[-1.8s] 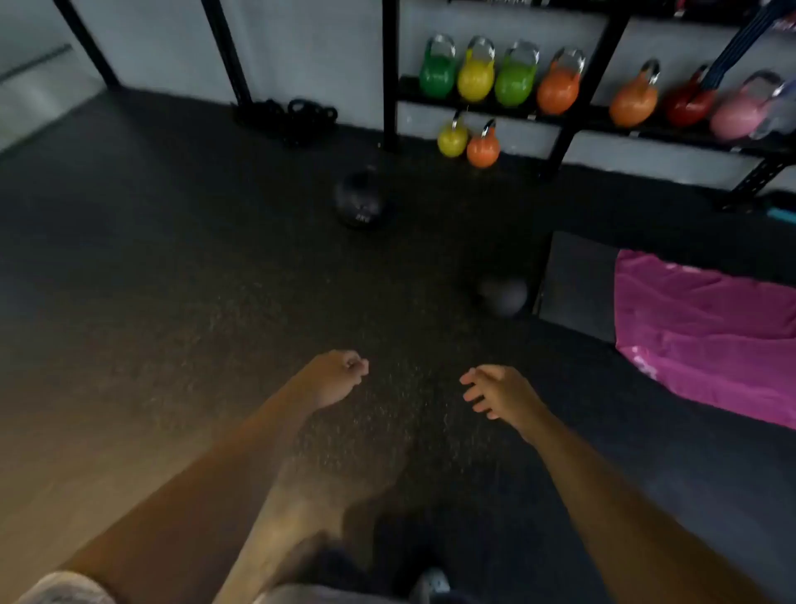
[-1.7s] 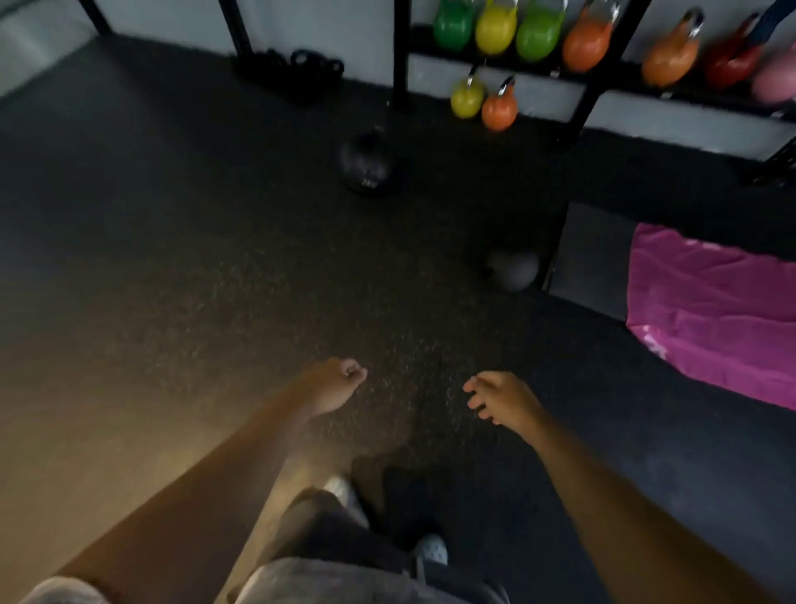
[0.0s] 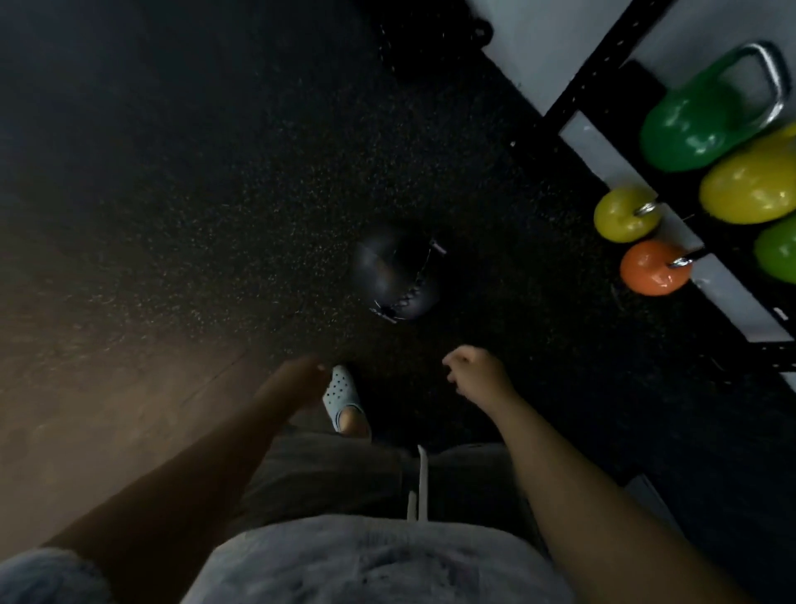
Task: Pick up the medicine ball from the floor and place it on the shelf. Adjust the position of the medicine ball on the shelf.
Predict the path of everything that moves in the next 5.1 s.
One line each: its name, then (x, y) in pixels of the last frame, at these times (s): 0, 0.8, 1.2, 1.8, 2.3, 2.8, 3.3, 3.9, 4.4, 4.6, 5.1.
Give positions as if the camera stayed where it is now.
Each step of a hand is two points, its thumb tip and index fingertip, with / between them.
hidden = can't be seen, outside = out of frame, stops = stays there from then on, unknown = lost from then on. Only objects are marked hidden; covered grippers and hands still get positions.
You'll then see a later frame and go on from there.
black laced 2KG medicine ball: (400, 273) (396, 268) (402, 251) outside hidden hidden hidden hidden hidden hidden hidden
left hand: (323, 370)/(326, 367) (355, 277)/(366, 283) (357, 254)/(374, 254) outside unknown
right hand: (450, 357)/(440, 367) (429, 232)/(432, 242) (438, 212)/(437, 226) outside unknown

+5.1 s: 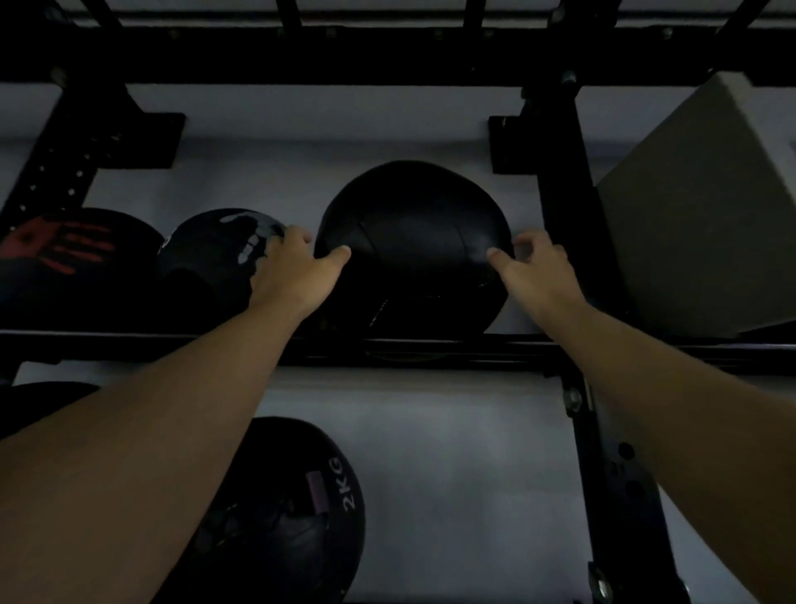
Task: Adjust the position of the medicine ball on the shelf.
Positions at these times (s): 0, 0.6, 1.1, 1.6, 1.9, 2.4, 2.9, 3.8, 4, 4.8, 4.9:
large black stitched medicine ball: (414, 252) (414, 252) (410, 254) (432, 211) (477, 201) (508, 337) (503, 522) (504, 540) (492, 546) (474, 591) (474, 591)
left hand: (350, 238)/(313, 232) (363, 206)/(329, 215) (357, 213)/(333, 213) (334, 168)/(320, 174) (355, 144)/(333, 158) (318, 306)/(303, 306) (362, 451)/(345, 435) (435, 457)/(404, 427) (435, 462)/(402, 430) unknown
right hand: (486, 243)/(508, 238) (487, 211)/(494, 233) (487, 217)/(487, 231) (556, 191)/(563, 198) (659, 170)/(630, 186) (774, 294)/(708, 307) (680, 462)/(663, 456) (563, 464)/(563, 434) (560, 465)/(562, 431) unknown

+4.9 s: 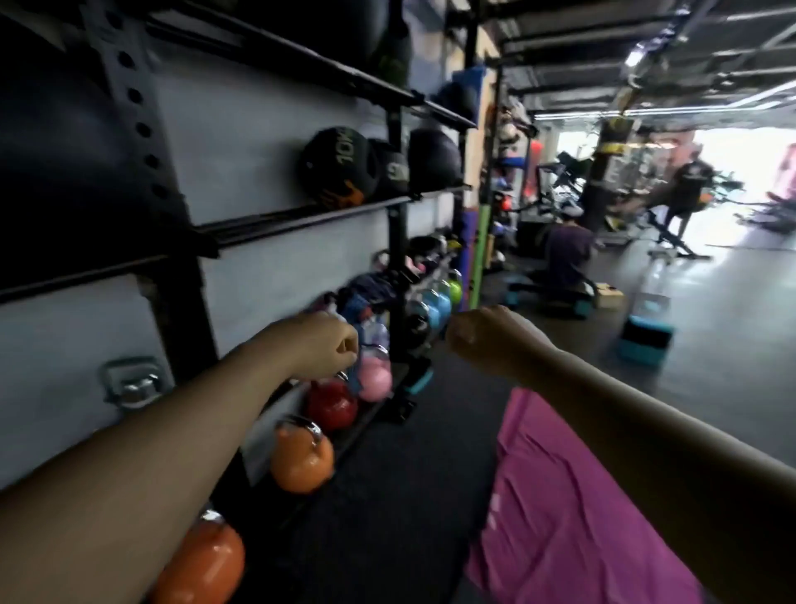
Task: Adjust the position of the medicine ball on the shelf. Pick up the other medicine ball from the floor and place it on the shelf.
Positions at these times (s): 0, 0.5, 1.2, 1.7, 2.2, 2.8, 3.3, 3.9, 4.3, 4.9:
small black ribbed slam ball: hidden outside outside outside outside outside (420, 333) outside outside outside
left hand: (352, 359)/(353, 359) outside outside outside outside (598, 571)/(644, 592) (167, 109)/(342, 174) unknown
right hand: (455, 338)/(453, 347) outside outside outside outside (700, 550)/(662, 567) (506, 148)/(417, 208) outside outside outside

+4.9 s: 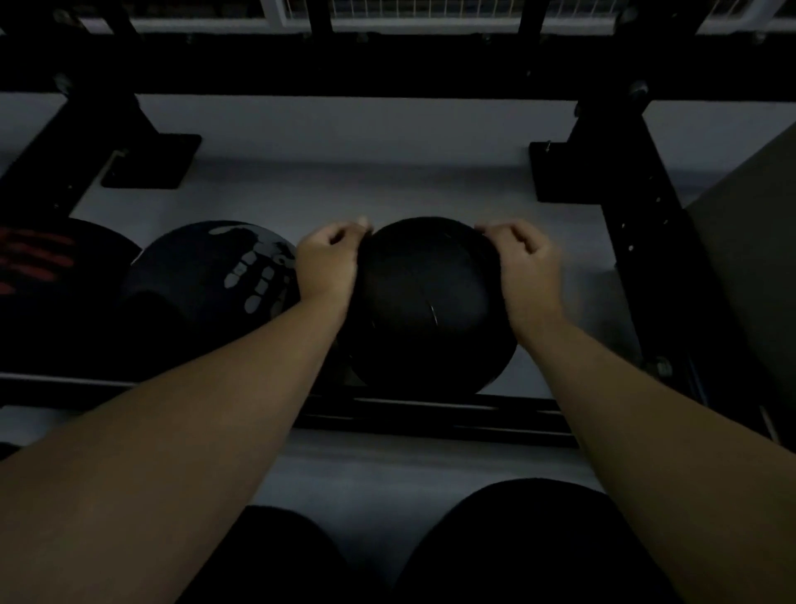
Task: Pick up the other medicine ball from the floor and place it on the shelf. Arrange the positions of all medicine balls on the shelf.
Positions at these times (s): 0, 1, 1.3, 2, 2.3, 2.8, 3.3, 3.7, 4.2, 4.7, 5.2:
black laced 2KG medicine ball: (274, 560) (274, 560) (274, 560) (274, 560) (274, 560) (274, 560) (274, 560) (274, 560) (274, 560) outside outside
large black stitched medicine ball: (529, 548) (529, 548) (529, 548) outside outside outside outside outside outside outside outside
small black ribbed slam ball: (429, 306) (430, 337) (426, 336) stops
left hand: (367, 222)/(378, 236) (384, 285)/(374, 281) (416, 347)/(369, 303) outside/(424, 583) (514, 583)/(409, 599) (498, 599)/(439, 584) (514, 560)/(472, 551) (531, 586)/(462, 564) (486, 563)/(460, 563) (277, 578)/(242, 523) (206, 509)/(187, 526)
right hand: (487, 231)/(473, 239) (479, 290)/(475, 287) (484, 344)/(489, 315) (719, 576)/(707, 544) (676, 533)/(669, 542) outside/(743, 589) outside/(763, 601) outside/(676, 537) outside/(659, 539) outside (252, 504)/(320, 541)

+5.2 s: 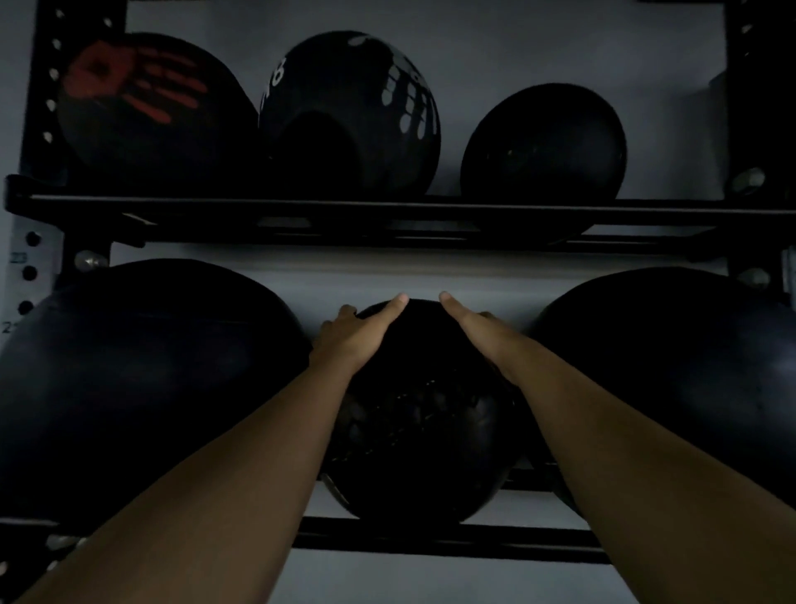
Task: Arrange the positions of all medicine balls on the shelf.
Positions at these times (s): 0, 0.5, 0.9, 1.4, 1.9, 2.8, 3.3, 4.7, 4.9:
black laced 2KG medicine ball: (420, 413) (415, 417) (416, 410) (415, 407) (415, 414) (414, 413) (419, 412) (421, 355) (421, 355)
large smooth black medicine ball: (143, 386) (143, 386) (143, 386) (143, 386) (143, 386) (143, 386) (143, 386) (195, 392) (196, 393)
left hand: (407, 288)/(362, 314) (388, 301)/(370, 326) (380, 375)/(354, 353) (378, 291)/(362, 313) (381, 314)/(359, 317) (394, 329)/(362, 306) (386, 328)/(359, 308) (66, 302)/(69, 284) (65, 288)/(79, 279)
right hand: (436, 286)/(459, 321) (434, 293)/(441, 322) (465, 322)/(462, 331) (447, 286)/(444, 304) (449, 301)/(458, 307) (446, 318)/(450, 302) (452, 327)/(450, 310) (115, 302)/(201, 270) (128, 302)/(202, 272)

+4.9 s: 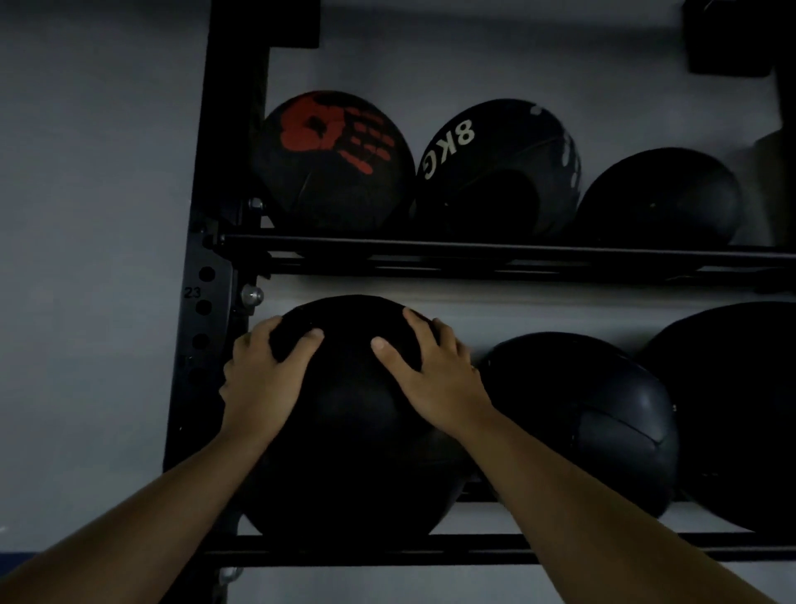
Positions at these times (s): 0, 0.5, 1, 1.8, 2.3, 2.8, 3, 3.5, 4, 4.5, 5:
8KG medicine ball with white handprint: (499, 177) (499, 177) (499, 177) (499, 177) (499, 177) (512, 182) (498, 179) (507, 180) (520, 183) (519, 186) (498, 177)
large smooth black medicine ball: (352, 421) (376, 384) stops
left hand: (321, 327)/(292, 316) (538, 257)/(546, 262) (689, 154)/(665, 145) (663, 167)/(625, 155) (669, 170)/(632, 149) (591, 127)/(569, 111) (504, 123)/(469, 105) (492, 130)/(457, 124) (503, 132)/(469, 124) (414, 119)/(394, 106) (270, 123)/(248, 128)
right hand: (380, 339)/(404, 308) (604, 237)/(601, 260) (746, 153)/(738, 159) (673, 144)/(652, 160) (693, 143)/(663, 152) (609, 121)/(590, 121) (529, 117)/(526, 101) (501, 121)/(517, 99) (519, 120)/(532, 101) (486, 111)/(503, 94) (296, 118)/(313, 90)

